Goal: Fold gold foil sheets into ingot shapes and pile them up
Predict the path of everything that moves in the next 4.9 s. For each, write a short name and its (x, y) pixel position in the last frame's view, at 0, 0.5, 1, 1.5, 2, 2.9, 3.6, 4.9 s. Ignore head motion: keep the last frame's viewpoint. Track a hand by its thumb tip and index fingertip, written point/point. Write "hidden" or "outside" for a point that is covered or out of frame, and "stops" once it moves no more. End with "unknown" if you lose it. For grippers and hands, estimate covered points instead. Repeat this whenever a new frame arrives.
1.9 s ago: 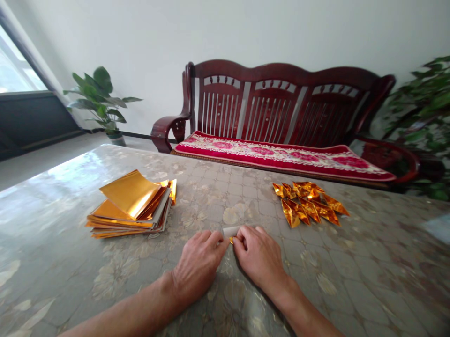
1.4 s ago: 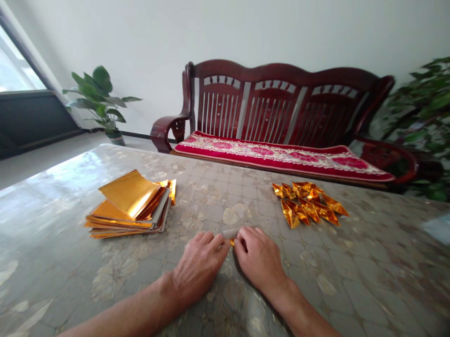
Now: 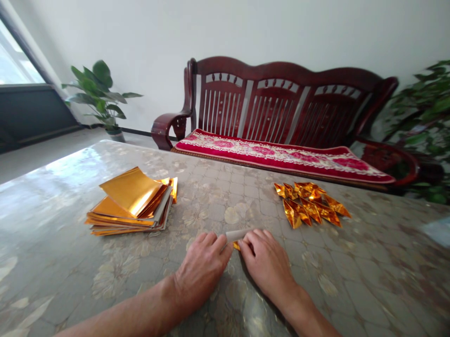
partly folded gold foil sheet: (236, 242) (236, 241) (236, 241) (236, 241) (236, 241) (240, 244) (245, 230) (247, 249)
left hand: (224, 258)/(229, 253) (225, 258)/(229, 256) (224, 258)/(229, 258) (225, 258)/(228, 258) (228, 256)/(232, 255) (229, 258)/(231, 256) (234, 255)/(245, 251) (250, 296)/(256, 282)
right hand: (244, 239)/(247, 252) (246, 241)/(248, 252) (245, 239)/(248, 250) (243, 241)/(247, 245) (244, 241)/(245, 246) (253, 250)/(246, 248) (258, 237)/(253, 238) (254, 234)/(253, 234)

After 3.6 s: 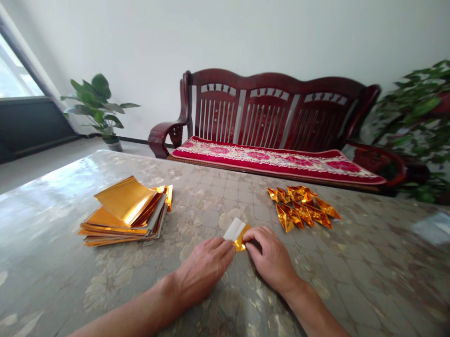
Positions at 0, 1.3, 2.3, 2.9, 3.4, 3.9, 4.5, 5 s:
partly folded gold foil sheet: (238, 235) (241, 254) (243, 257) (245, 260) (245, 265) stops
left hand: (227, 261)/(238, 257) (243, 302)/(249, 288) (243, 306)/(251, 288) (243, 304)/(253, 284) (242, 304)/(253, 276) (243, 304)/(251, 276) (244, 305)/(252, 274) (244, 306)/(250, 272)
right hand: (251, 242)/(246, 243) (248, 239)/(247, 239) (250, 242)/(248, 244) (249, 247)/(245, 247) (245, 246)/(241, 250) (243, 249)/(238, 252) (242, 251)/(236, 254) (242, 253)/(236, 254)

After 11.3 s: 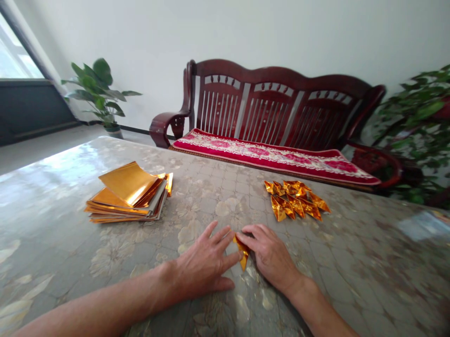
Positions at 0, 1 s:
right hand: (248, 243)/(236, 236) (247, 251)/(243, 246)

